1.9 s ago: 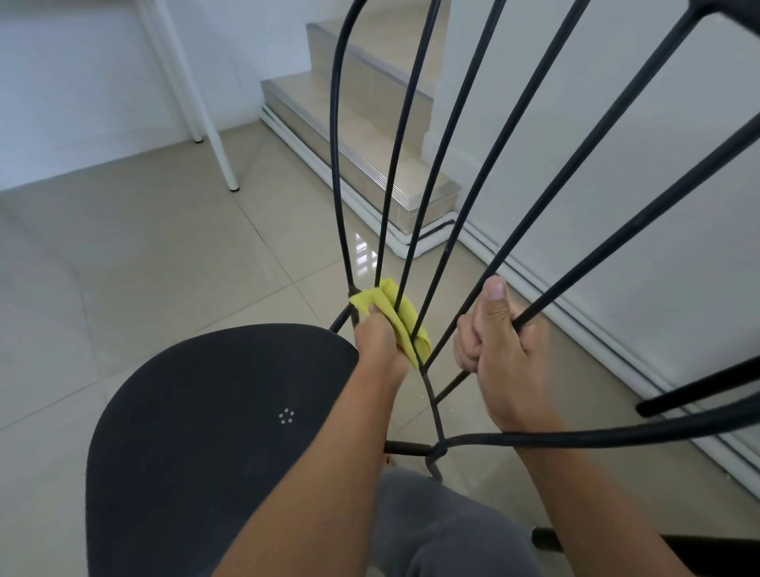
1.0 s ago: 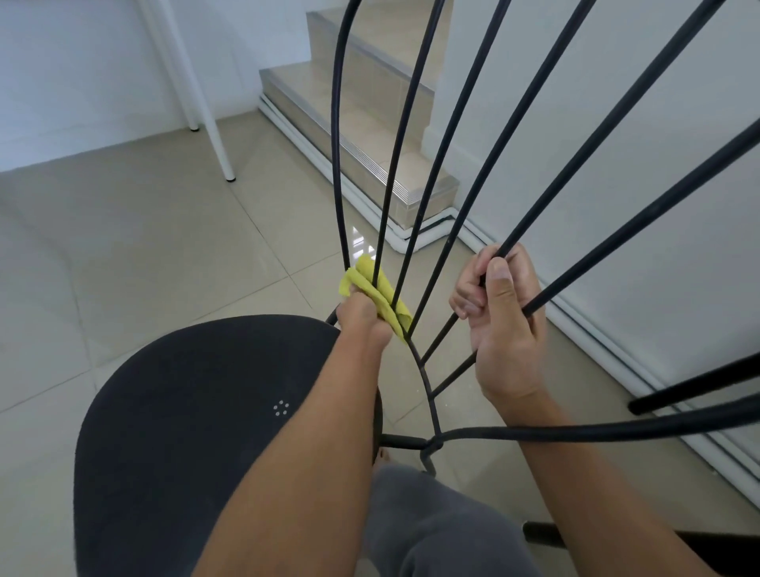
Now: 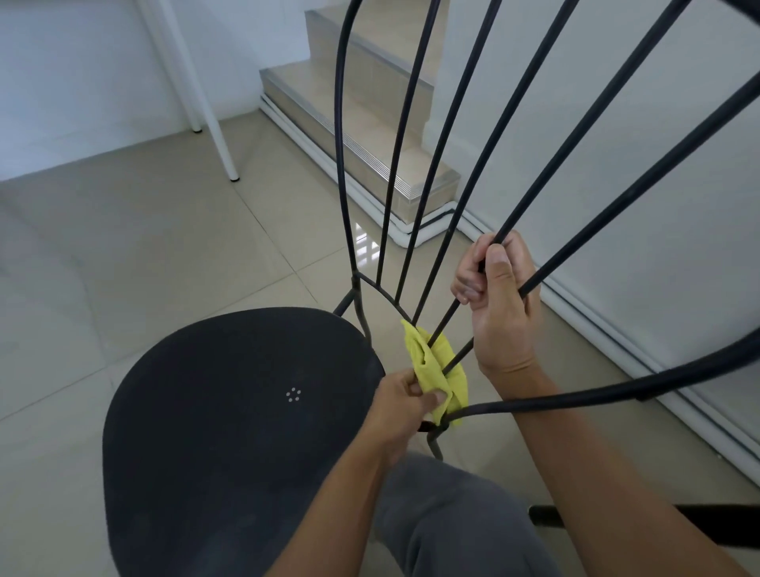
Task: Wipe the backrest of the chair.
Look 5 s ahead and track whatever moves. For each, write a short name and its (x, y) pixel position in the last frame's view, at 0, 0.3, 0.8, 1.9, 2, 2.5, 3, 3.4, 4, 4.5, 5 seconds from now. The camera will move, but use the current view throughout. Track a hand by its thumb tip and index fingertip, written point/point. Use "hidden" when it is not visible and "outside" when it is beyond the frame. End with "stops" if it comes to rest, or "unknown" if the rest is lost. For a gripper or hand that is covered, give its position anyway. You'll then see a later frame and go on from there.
yellow cloth: (436, 371) (433, 369) (432, 363) (400, 308) (391, 297) (383, 291) (423, 345) (415, 332) (426, 352) (374, 284) (348, 293)
left hand: (444, 397)/(446, 385) (439, 395)/(445, 384) (424, 364)/(441, 363) (398, 307)/(403, 311) (391, 295)/(393, 300) (381, 282)/(381, 290) (417, 338)/(429, 346) (411, 323)/(419, 330) (421, 346)/(432, 352) (368, 281)/(371, 286) (329, 302)/(348, 299)

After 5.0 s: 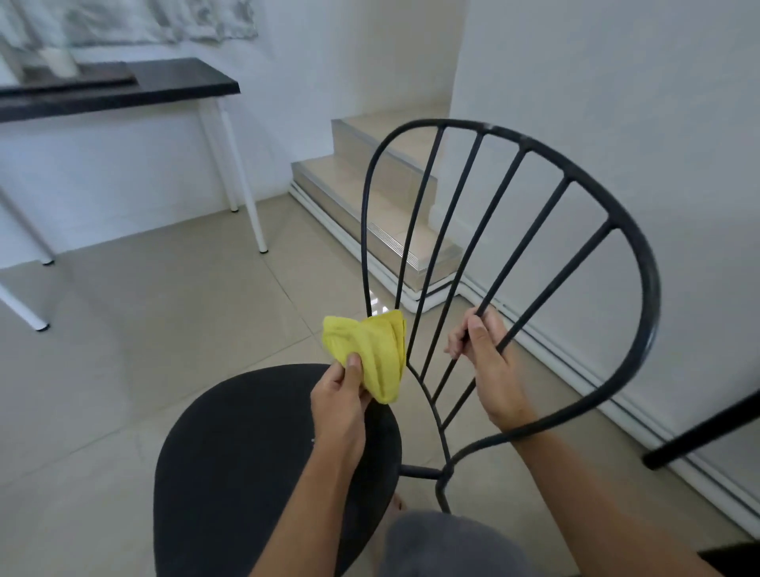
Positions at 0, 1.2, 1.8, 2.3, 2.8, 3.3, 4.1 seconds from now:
yellow cloth: (369, 350) (612, 423) (566, 454) (554, 445) (543, 448) (516, 454) (526, 450)
left hand: (354, 356)/(369, 354) (603, 416)/(598, 406) (544, 446)/(567, 411) (532, 436)/(538, 430) (525, 435)/(523, 443) (503, 444)/(499, 441) (509, 439)/(508, 443)
right hand: (471, 315)/(456, 332) (637, 221)/(595, 234) (641, 220)/(595, 235) (642, 220)/(591, 235) (643, 219)/(596, 223) (605, 208)/(568, 227) (664, 253)/(660, 338)

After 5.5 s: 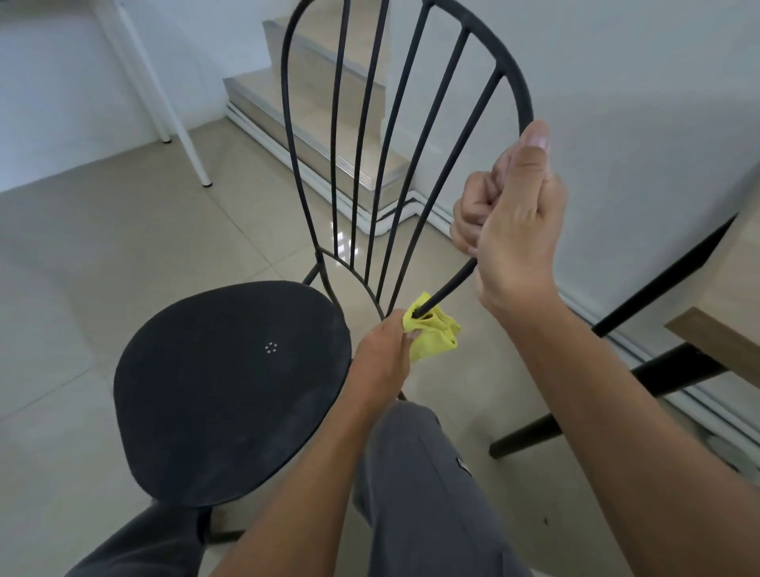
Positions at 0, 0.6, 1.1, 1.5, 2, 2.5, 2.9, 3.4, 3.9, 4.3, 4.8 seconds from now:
yellow cloth: (431, 331) (428, 332) (430, 328) (428, 330) (462, 312) (498, 294) (519, 274) (470, 313) (491, 300) (513, 278) (468, 313)
left hand: (416, 322)/(414, 324) (412, 329)/(414, 329) (414, 328)/(416, 328) (415, 330)/(420, 329) (441, 304)/(443, 313) (476, 276)/(475, 285) (497, 258)/(494, 272) (452, 298)/(451, 308) (475, 281)/(475, 288) (501, 262)/(495, 274) (457, 295)/(454, 302)
right hand: (535, 134)/(517, 198) (536, 133)/(516, 197) (535, 128)/(512, 194) (538, 133)/(515, 199) (523, 86)/(480, 102) (498, 39)/(465, 91) (500, 52)/(476, 108) (501, 52)/(477, 99) (496, 11)/(468, 47) (495, 12)/(452, 69) (493, 29)/(456, 58)

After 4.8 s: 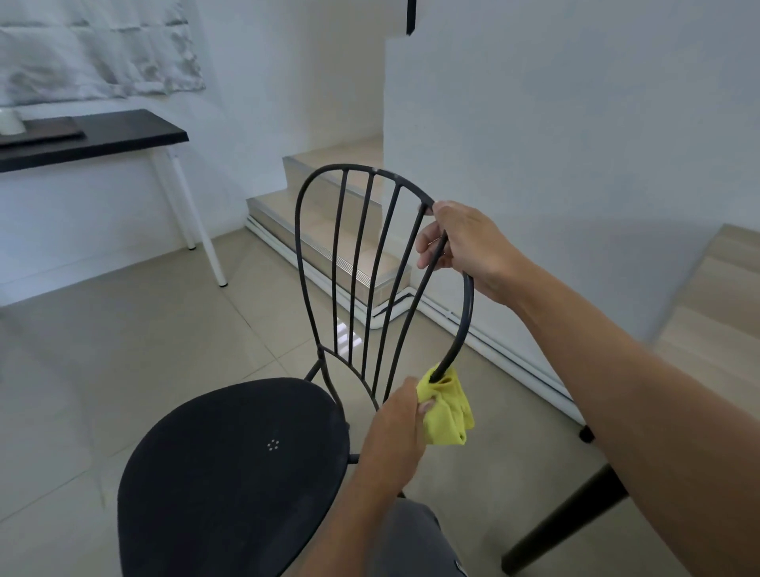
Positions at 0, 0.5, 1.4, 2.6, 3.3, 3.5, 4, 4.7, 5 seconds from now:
yellow cloth: (445, 408) (390, 421) (420, 235) (439, 250) (438, 246) (406, 213) (398, 212) (356, 196) (368, 199)
left hand: (434, 392)/(433, 398) (376, 418)/(381, 429) (454, 188)/(437, 201) (454, 185)/(449, 214) (447, 183)/(443, 210) (414, 157)/(408, 188) (408, 173)/(419, 186) (350, 153)/(353, 176) (367, 157)/(369, 179)
right hand: (439, 208)/(417, 223) (446, 246)/(440, 270) (484, 240)/(470, 285) (492, 233)/(483, 278) (491, 232)/(480, 277) (494, 228)/(483, 274) (465, 205)/(469, 231) (435, 193)/(445, 210) (432, 193)/(445, 216)

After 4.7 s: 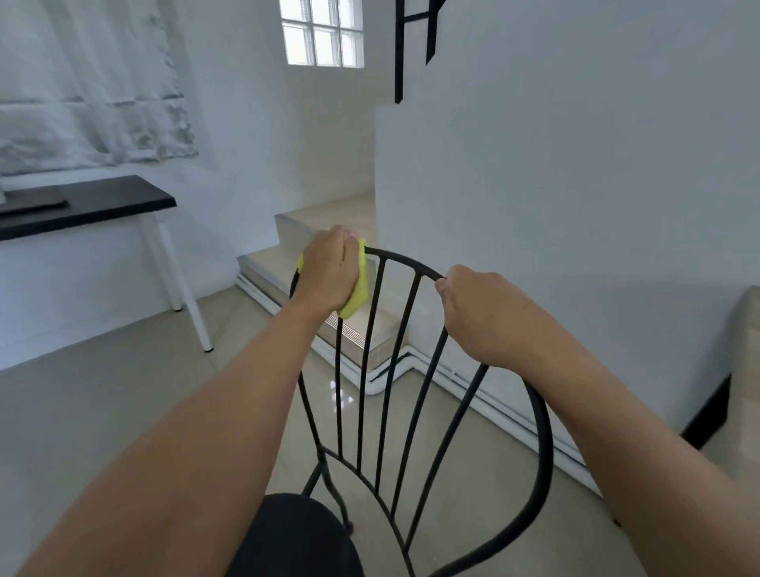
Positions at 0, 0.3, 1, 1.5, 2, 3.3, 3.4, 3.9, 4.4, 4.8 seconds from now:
yellow cloth: (351, 278) (365, 282) (332, 282) (319, 360) (330, 422) (318, 359) (316, 335) (323, 400) (277, 402) (282, 366)
left hand: (344, 232)/(347, 256) (362, 237)/(366, 259) (308, 241)/(320, 263) (297, 349)/(299, 351) (313, 415)/(312, 421) (296, 347)/(298, 353) (293, 321)/(294, 328) (306, 392)/(305, 401) (255, 393)/(259, 388) (254, 352)/(263, 340)
right hand: (447, 282)/(462, 306) (444, 284)/(463, 314) (386, 257)/(392, 266) (332, 246)/(336, 254) (295, 268)/(304, 276) (288, 270)/(300, 277) (298, 261)/(306, 270) (313, 257)/(321, 268) (350, 252)/(343, 257) (405, 259)/(379, 275)

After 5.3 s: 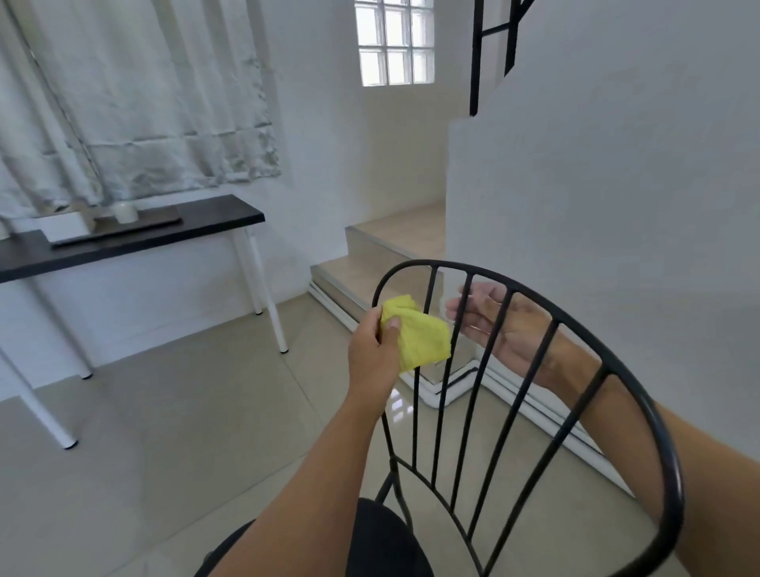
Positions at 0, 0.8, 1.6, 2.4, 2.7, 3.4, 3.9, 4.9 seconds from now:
yellow cloth: (414, 334) (430, 410) (430, 382) (425, 432) (428, 362) (427, 393) (406, 452) (467, 335)
left hand: (392, 317)/(402, 314) (427, 399)/(426, 405) (424, 368)/(424, 374) (421, 419)/(416, 427) (424, 347)/(416, 358) (425, 384)/(422, 392) (397, 439)/(394, 440) (464, 316)/(461, 326)
right hand: (473, 291)/(461, 293) (466, 278)/(458, 285) (465, 281)/(458, 290) (460, 309)/(450, 322) (460, 309)/(450, 323) (459, 309)/(450, 324) (472, 322)/(459, 323) (494, 338)/(475, 348)

